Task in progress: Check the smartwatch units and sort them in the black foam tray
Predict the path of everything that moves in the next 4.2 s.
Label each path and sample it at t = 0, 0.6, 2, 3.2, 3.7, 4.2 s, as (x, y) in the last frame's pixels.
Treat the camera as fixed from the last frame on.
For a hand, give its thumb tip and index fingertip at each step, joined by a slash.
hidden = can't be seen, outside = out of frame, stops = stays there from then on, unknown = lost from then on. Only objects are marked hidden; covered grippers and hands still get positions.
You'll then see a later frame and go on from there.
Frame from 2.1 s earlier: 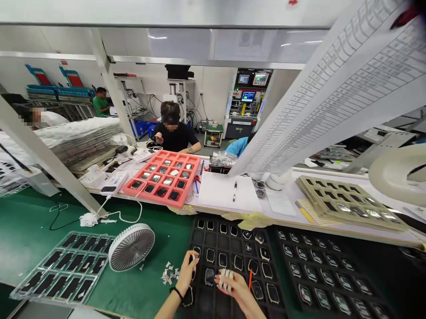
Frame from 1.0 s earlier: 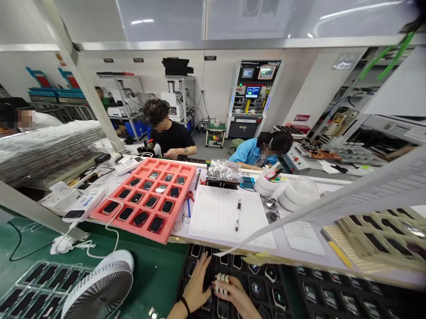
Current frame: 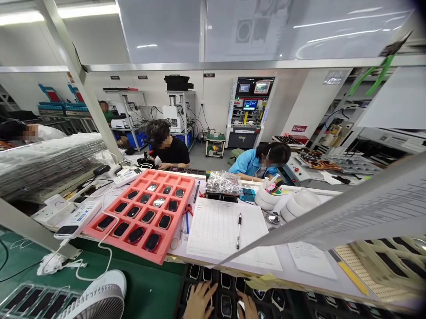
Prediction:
left hand: (214, 310)/(220, 285) outside/(197, 317) outside outside outside outside

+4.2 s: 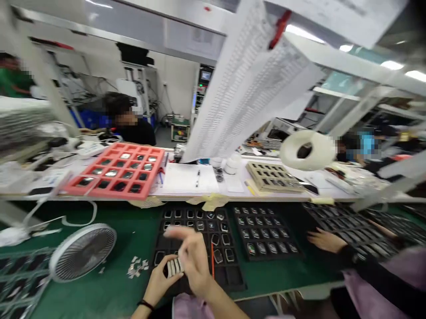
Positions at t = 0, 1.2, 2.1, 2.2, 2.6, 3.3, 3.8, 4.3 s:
stack of silver smartwatch units: (174, 267) (167, 277) (170, 263) (170, 265) (169, 266) (169, 300) (175, 276) (171, 257)
left hand: (175, 275)/(174, 259) (145, 268)/(144, 268) (156, 275)/(160, 273) (154, 278)/(159, 277) (156, 281)/(160, 282) (164, 311)/(155, 298) (146, 262)/(143, 262) (163, 250)/(165, 249)
right hand: (177, 252)/(173, 242) (167, 263)/(165, 261) (170, 248)/(159, 251) (169, 249)/(158, 252) (169, 251)/(159, 254) (163, 283)/(157, 282) (176, 260)/(171, 255) (174, 247)/(176, 235)

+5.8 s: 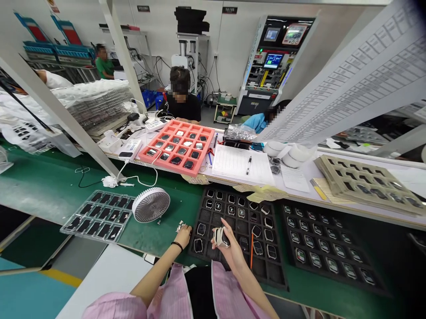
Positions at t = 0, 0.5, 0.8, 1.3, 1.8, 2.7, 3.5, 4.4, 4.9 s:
stack of silver smartwatch units: (220, 237) (223, 240) (223, 241) (220, 248) (220, 234) (220, 235) (220, 242) (224, 252) (216, 280)
left hand: (196, 233)/(194, 232) (215, 237)/(216, 238) (218, 239)/(220, 241) (219, 247)/(220, 248) (200, 224)/(198, 222) (190, 232)/(188, 231) (215, 237)/(221, 235) (219, 248)/(229, 249) (220, 290)/(232, 248)
right hand: (225, 227)/(222, 218) (223, 226)/(212, 224) (222, 227)/(215, 232) (218, 231)/(211, 241) (221, 225)/(218, 217) (223, 223)/(215, 216) (218, 226)/(208, 221) (220, 232)/(208, 228) (212, 255)/(206, 282)

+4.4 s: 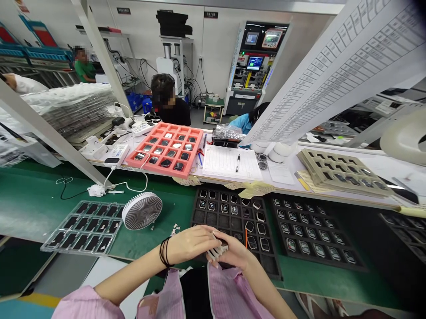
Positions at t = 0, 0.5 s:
stack of silver smartwatch units: (217, 251) (210, 280)
left hand: (211, 247)/(221, 247) (215, 289)/(224, 246)
right hand: (213, 231)/(201, 229) (206, 256)/(201, 284)

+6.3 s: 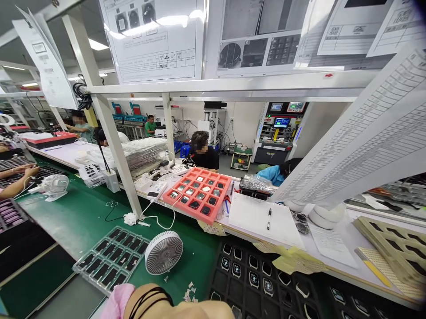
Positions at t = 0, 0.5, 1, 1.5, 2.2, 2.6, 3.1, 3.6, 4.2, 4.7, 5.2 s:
stack of silver smartwatch units: hidden hidden outside (257, 306) (267, 297) hidden hidden hidden hidden hidden hidden
orange stick tool: hidden hidden outside outside outside outside outside (311, 244) (278, 226) stops

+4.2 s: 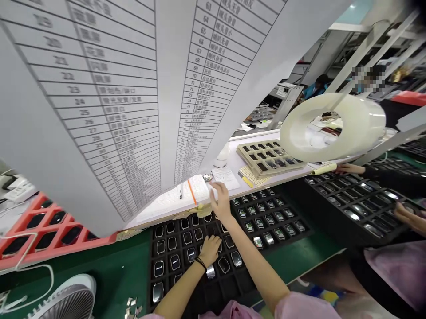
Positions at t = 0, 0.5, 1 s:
left hand: (216, 251)/(224, 243) (230, 243)/(233, 236) (232, 243)/(234, 237)
right hand: (211, 191)/(206, 185) (245, 266)/(245, 257) (245, 265)/(245, 255)

